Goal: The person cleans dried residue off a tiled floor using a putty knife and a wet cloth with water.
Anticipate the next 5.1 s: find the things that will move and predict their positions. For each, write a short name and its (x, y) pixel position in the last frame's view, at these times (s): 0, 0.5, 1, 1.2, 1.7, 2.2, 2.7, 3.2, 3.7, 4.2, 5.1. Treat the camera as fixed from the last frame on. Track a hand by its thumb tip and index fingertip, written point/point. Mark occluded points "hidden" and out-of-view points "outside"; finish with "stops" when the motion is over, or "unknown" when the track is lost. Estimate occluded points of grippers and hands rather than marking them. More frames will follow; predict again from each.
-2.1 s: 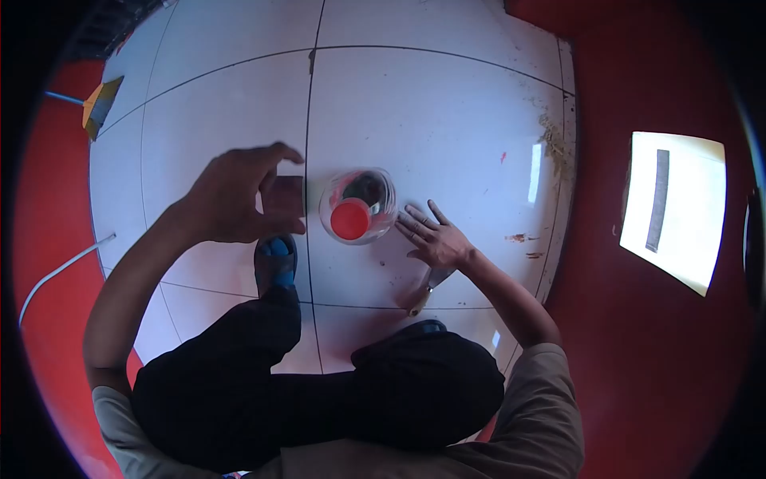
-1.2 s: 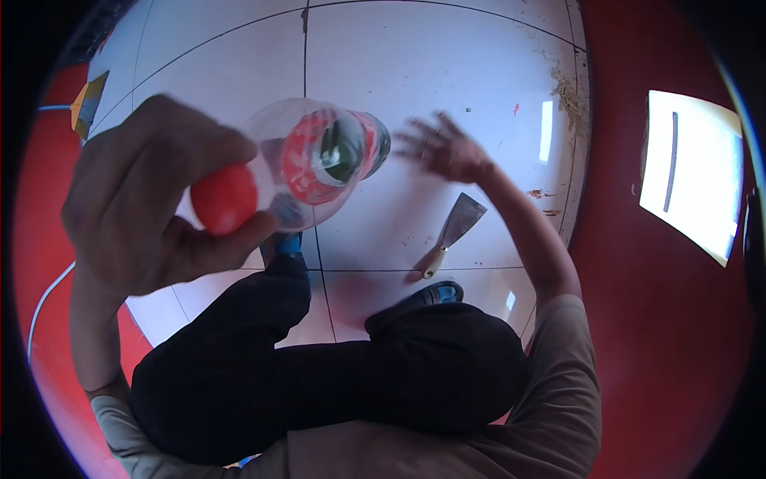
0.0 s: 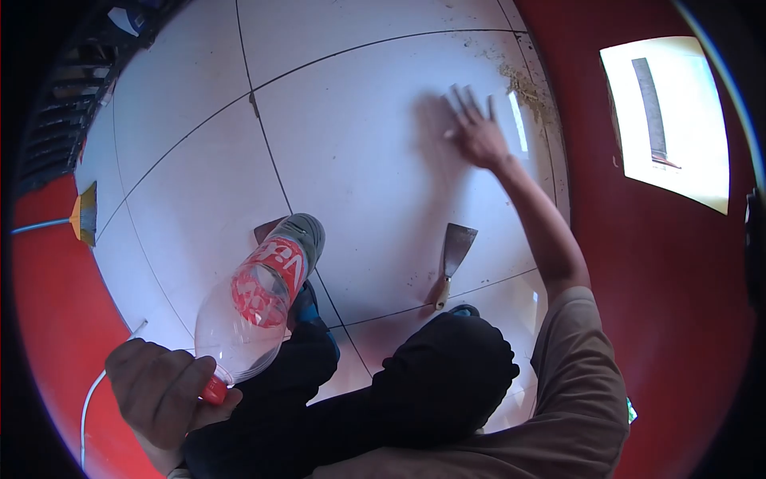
clear plastic bottle with red cap and label: (263, 291) (278, 303) (276, 294) (288, 296) (327, 311) (319, 199) (322, 158) (309, 172) (318, 170) stops
putty knife with pale handle: (451, 263) (451, 263) (451, 263) (451, 263) (451, 263) (451, 263) (451, 263) (451, 263) (466, 285) (424, 398) (426, 411)
left hand: (227, 380)/(196, 367) (215, 391)/(203, 385) (236, 374)/(225, 364) (257, 378)/(251, 371) (290, 384)/(295, 377) (270, 230)/(287, 214) (308, 134)/(313, 112) (267, 196)/(281, 153) (239, 197)/(291, 144) (375, 452)/(390, 420) (450, 343)/(449, 344)
right hand: (442, 133)/(444, 96) (430, 68)/(442, 42) (523, 146)/(551, 159) (528, 104)/(546, 112) (524, 141)/(543, 133) (513, 378)/(510, 378) (480, 392)/(469, 400) (480, 328)/(484, 332) (443, 319)/(473, 298) (406, 410)/(417, 404) (410, 419)/(419, 415)

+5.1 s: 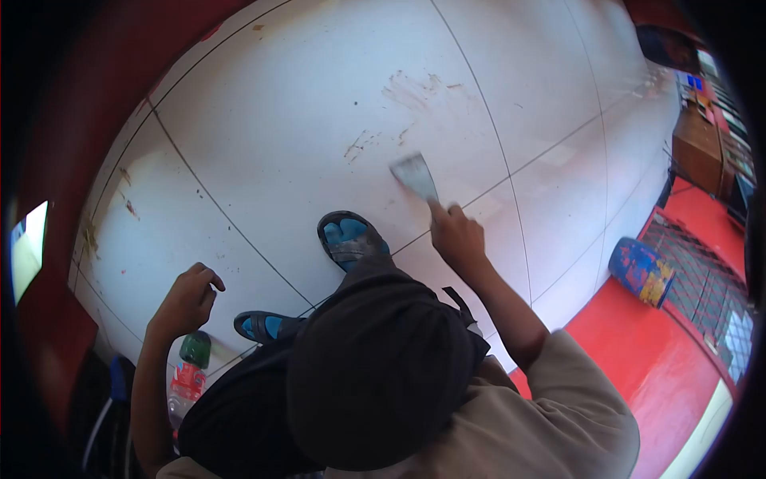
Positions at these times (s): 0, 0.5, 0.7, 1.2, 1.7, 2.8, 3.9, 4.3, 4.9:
putty knife with pale handle: (425, 189) (436, 154) (454, 150) (484, 127) (489, 170) (534, 113) (211, 172) (188, 247) (204, 257)
small round orange object: hidden (221, 271) (218, 271) (229, 265) (235, 274) (239, 279) (225, 288) stops
left hand: (210, 294)/(216, 288) (238, 281)/(221, 276) (224, 281)/(220, 268) (238, 271)/(228, 267) (248, 282)/(239, 281) (249, 286)/(246, 287) (219, 294)/(209, 289) (225, 303)/(214, 302) (218, 367)/(213, 371)
right hand: (437, 220)/(434, 201) (442, 175)/(441, 157) (461, 177)/(461, 161) (493, 149)/(490, 135) (495, 187)/(492, 180) (540, 124)/(541, 123) (214, 186)/(216, 171) (199, 257)/(188, 242) (191, 361)/(150, 368)

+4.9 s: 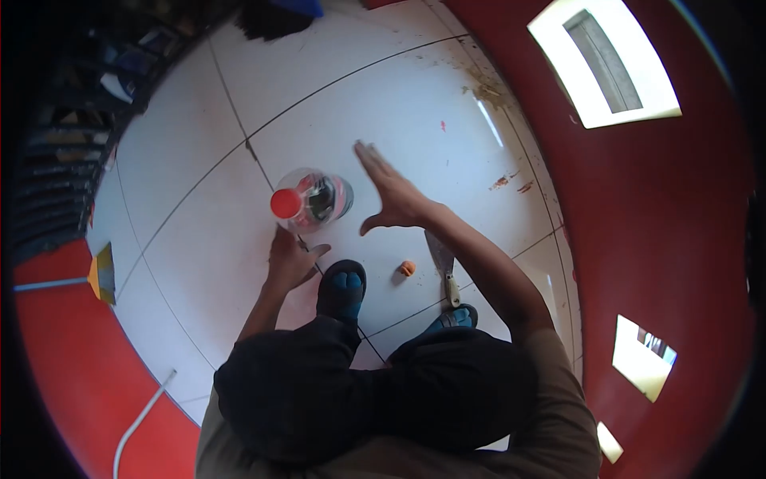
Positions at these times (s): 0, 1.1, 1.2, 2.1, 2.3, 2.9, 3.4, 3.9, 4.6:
clear plastic bottle with red cap and label: (314, 200) (539, 256) (529, 260) (516, 254) (517, 254) (519, 252) (523, 251) (535, 251) (541, 220)
left hand: (329, 249)/(309, 224) (545, 238)/(547, 216) (534, 236)/(535, 222) (512, 219)/(522, 226) (515, 217)/(524, 224) (512, 214)/(524, 222) (515, 211)/(526, 219) (533, 211)/(544, 220) (559, 250)/(541, 187)
right hand: (364, 233)/(361, 145) (522, 277)/(564, 242) (513, 279)/(550, 246) (502, 271)/(531, 237) (505, 269)/(532, 236) (508, 267)/(533, 234) (510, 266)/(536, 231) (522, 264)/(549, 234) (505, 255)/(545, 213)

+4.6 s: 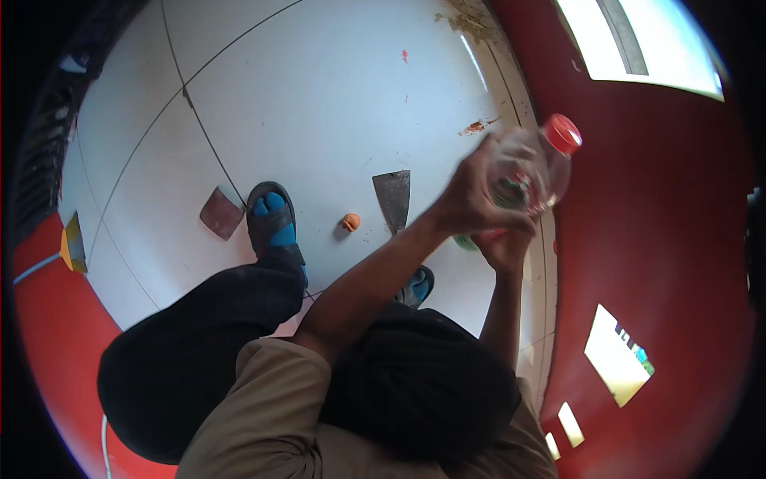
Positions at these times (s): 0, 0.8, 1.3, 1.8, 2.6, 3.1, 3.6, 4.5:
clear plastic bottle with red cap and label: (517, 182) (270, 100) stops
putty knife with pale handle: (395, 216) (467, 187) (489, 144) (482, 164) (487, 176) (488, 148) (480, 146) (501, 149)
left hand: (535, 231)/(520, 138) (307, 101)/(228, 86) (344, 183)/(350, 199) (476, 143)/(488, 159) (478, 146)/(492, 159) (477, 133)/(492, 147) (469, 130)/(484, 141) (491, 141)/(499, 151)
right hand: (464, 221)/(524, 174) (456, 216)/(463, 189) (486, 171)/(483, 163) (480, 187)/(480, 181) (501, 185)/(496, 187) (503, 166)/(497, 166) (496, 165)/(490, 168) (510, 172)/(507, 175)

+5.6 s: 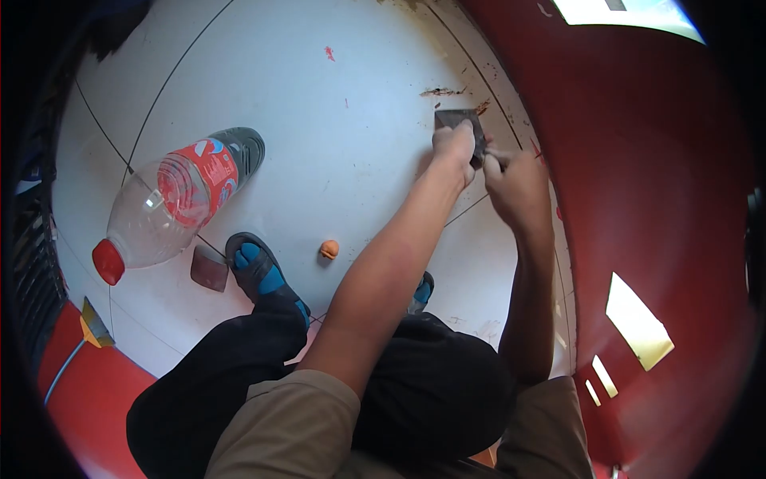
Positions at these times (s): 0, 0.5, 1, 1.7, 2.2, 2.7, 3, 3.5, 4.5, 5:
putty knife with pale handle: (474, 143) (469, 156) (494, 139) (503, 139) (492, 154) (467, 147) (456, 140) (451, 125) (476, 166) (494, 135)
left hand: (466, 121)/(474, 125) (461, 130)/(473, 137) (489, 116)/(491, 122) (497, 121)/(501, 129) (486, 131)/(492, 136) (459, 122)/(469, 130) (446, 116)/(458, 123) (441, 99)/(453, 104) (469, 141)/(476, 144) (489, 113)/(498, 122)
right hand: (490, 161)/(487, 165) (482, 177)/(485, 179) (512, 165)/(510, 177) (518, 163)/(516, 170) (509, 169)/(509, 179) (484, 168)/(482, 173) (471, 164)/(473, 159) (468, 142)/(470, 149) (491, 182)/(488, 183) (509, 155)/(506, 160)

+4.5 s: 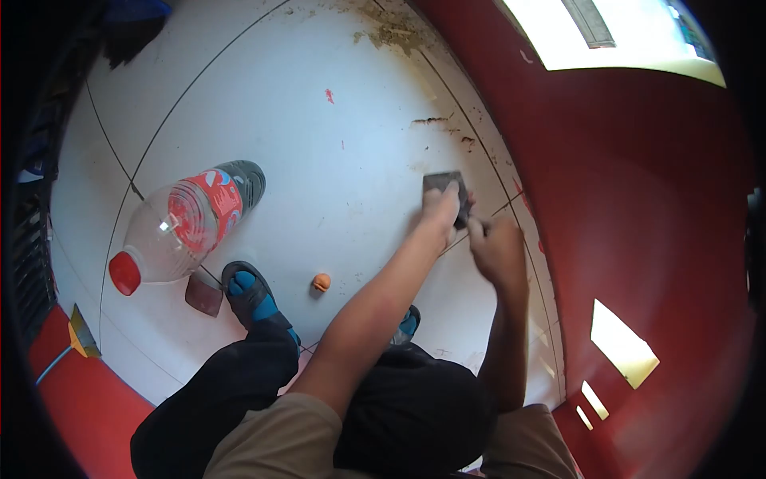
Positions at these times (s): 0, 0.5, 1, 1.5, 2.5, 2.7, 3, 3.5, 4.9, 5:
putty knife with pale handle: (460, 206) (477, 176) (437, 195) (434, 185) (432, 179) (432, 186) (432, 183) (432, 188) (361, 176) (353, 147)
left hand: (454, 182)/(461, 185) (473, 155)/(482, 163) (425, 169)/(437, 172) (427, 164)/(435, 166) (422, 159)/(433, 161) (417, 163)/(428, 165) (418, 161)/(432, 164) (427, 168)/(434, 169) (356, 154)/(370, 152) (351, 133)/(362, 130)
right hand: (473, 221)/(470, 221) (490, 195)/(487, 199) (448, 213)/(450, 215) (457, 208)/(457, 213) (456, 201)/(455, 206) (454, 203)/(451, 204) (455, 206)/(454, 209) (449, 208)/(450, 213) (372, 202)/(379, 210) (367, 177)/(374, 186)

